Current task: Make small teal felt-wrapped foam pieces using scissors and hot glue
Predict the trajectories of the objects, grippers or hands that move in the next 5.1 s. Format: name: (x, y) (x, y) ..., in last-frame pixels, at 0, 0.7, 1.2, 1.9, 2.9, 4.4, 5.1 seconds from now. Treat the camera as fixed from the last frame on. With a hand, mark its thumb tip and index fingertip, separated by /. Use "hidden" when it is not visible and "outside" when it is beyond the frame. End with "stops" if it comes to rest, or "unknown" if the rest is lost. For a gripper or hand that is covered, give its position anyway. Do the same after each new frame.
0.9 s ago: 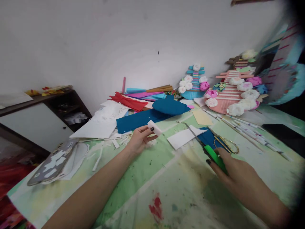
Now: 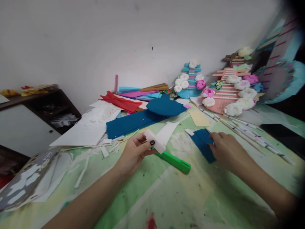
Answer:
gold scissors: (210, 134) (218, 142) (195, 170) (192, 170) (196, 165) (195, 170) (194, 171)
rectangular white foam piece: (155, 141) (164, 151) (163, 151) (164, 153) (166, 153) (177, 167) (173, 167)
left hand: (156, 141)/(155, 137) (164, 150)/(162, 145) (164, 151)/(163, 144) (165, 152)/(164, 146) (166, 156)/(167, 147) (175, 166)/(178, 160) (174, 169)/(169, 160)
right hand: (210, 145)/(210, 143) (216, 141)/(217, 135) (188, 177)/(190, 165) (186, 178)/(190, 163) (189, 169)/(192, 165) (185, 178)/(183, 168) (183, 176)/(180, 166)

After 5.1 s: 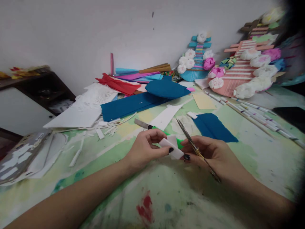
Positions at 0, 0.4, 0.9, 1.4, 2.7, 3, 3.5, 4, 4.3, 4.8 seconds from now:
gold scissors: (197, 149) (197, 147) (190, 150) (190, 150) (190, 148) (189, 150) (204, 136) (204, 135) (206, 135) (217, 124)
rectangular white foam piece: (172, 148) (172, 148) (173, 154) (178, 152) (179, 152) (180, 153) (186, 144) (187, 147) (187, 145) (178, 146)
left hand: (173, 149)/(168, 141) (173, 153)/(171, 145) (175, 158)/(177, 154) (176, 159)/(179, 157) (175, 159)/(178, 160) (175, 160)/(176, 162) (182, 158)/(183, 149) (182, 161)/(185, 153) (183, 159)/(185, 151) (173, 153)/(175, 151)
right hand: (183, 157)/(180, 147) (183, 152)/(184, 146) (178, 160)/(181, 147) (181, 153)/(182, 144) (182, 152)/(184, 144) (181, 153)/(182, 142) (194, 139)/(194, 130) (195, 139)/(194, 131) (195, 139)/(197, 131) (205, 131)/(206, 121)

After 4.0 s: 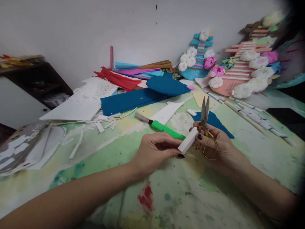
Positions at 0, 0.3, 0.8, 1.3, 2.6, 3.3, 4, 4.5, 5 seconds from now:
green utility knife: (160, 127) (160, 127) (160, 127) (160, 127) outside outside outside outside outside
gold scissors: (205, 129) (208, 128) (222, 119) (232, 120) (259, 141) stops
rectangular white foam piece: (188, 141) (188, 139) (179, 140) (181, 158) (205, 196) (207, 205) (217, 228) stops
left hand: (183, 153)/(186, 146) (184, 152)/(186, 145) (174, 147)/(176, 144) (172, 161)/(177, 161) (195, 201)/(201, 202) (197, 209)/(216, 203) outside/(227, 228) outside/(226, 228) outside/(227, 226)
right hand: (196, 134)/(195, 126) (196, 133)/(197, 126) (205, 126)/(206, 118) (233, 128)/(233, 124) unknown

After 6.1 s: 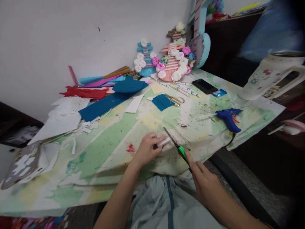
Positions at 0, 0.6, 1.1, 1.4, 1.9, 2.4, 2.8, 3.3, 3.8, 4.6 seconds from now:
green utility knife: (180, 149) (179, 147) (180, 148) (180, 149) (182, 154) (184, 158) (185, 161) (191, 167) (201, 147) (176, 113)
rectangular white foam piece: (163, 142) (163, 143) (164, 142) (164, 142) (164, 142) (165, 142) (165, 142) (165, 143) (155, 136) (135, 128)
left hand: (160, 146)/(168, 139) (161, 144)/(167, 139) (160, 145)/(166, 139) (160, 145)/(166, 139) (160, 145)/(167, 138) (160, 145)/(167, 139) (161, 145)/(166, 139) (161, 146)/(167, 139) (154, 140)/(155, 132) (138, 132)/(137, 130)
right hand: (196, 173)/(186, 152) (198, 175)/(184, 149) (201, 180)/(186, 151) (202, 182)/(185, 152) (205, 187)/(188, 159) (210, 194)/(189, 163) (214, 199)/(190, 165) (224, 213)/(196, 171) (220, 177)/(207, 152) (180, 129)/(180, 131)

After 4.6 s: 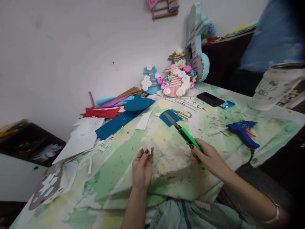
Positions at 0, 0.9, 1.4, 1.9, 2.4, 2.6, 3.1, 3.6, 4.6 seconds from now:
green utility knife: (183, 133) (177, 139) (174, 140) (179, 152) (203, 128) (204, 108) (201, 117) stops
rectangular white foam piece: (146, 146) (147, 149) (148, 149) (147, 150) (146, 148) (145, 150) (145, 150) (140, 150) hidden
left hand: (149, 151)/(147, 148) (151, 152)/(150, 149) (151, 151)/(151, 148) (150, 151)/(148, 147) (151, 151)/(150, 147) (152, 151)/(151, 149) (152, 150)/(152, 149) (145, 148)/(145, 157) (138, 127)/(137, 121)
right hand: (190, 146)/(190, 149) (175, 133)/(179, 152) (172, 139)/(179, 158) (176, 152)/(176, 154) (201, 132)/(196, 119) (200, 114)/(201, 105) (188, 155)/(184, 154) (148, 130)/(145, 131) (161, 114)/(157, 113)

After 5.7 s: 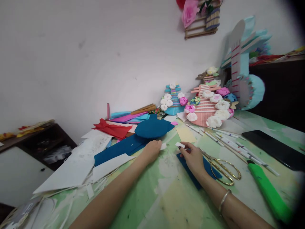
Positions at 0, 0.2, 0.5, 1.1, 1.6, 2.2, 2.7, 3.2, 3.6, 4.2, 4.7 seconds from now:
rectangular white foam piece: (163, 146) (167, 155) (166, 171) stops
small white foam block: (180, 145) (180, 145) (178, 148) (177, 147) (177, 148) (176, 149) (166, 163) stops
small white foam scrap: hidden hidden hidden (151, 142) (114, 173) (5, 191) (96, 164) (151, 160) hidden hidden hidden
left hand: (157, 150)/(161, 149) (163, 163)/(165, 159) (158, 149)/(155, 152) (151, 134)/(152, 134) (121, 176)/(124, 177) (5, 195)/(7, 201) (102, 172)/(100, 173) (159, 173)/(156, 162) (151, 175)/(156, 165) (63, 194)/(59, 203) (55, 191)/(51, 195)
right hand: (180, 146)/(179, 144) (180, 146)/(178, 145) (179, 148)/(177, 147) (179, 148)/(176, 147) (177, 148)/(176, 147) (177, 149)/(175, 147) (170, 167)/(164, 160) (166, 159)/(162, 156) (166, 157)/(165, 158) (183, 146)/(183, 146) (187, 148)/(189, 144)

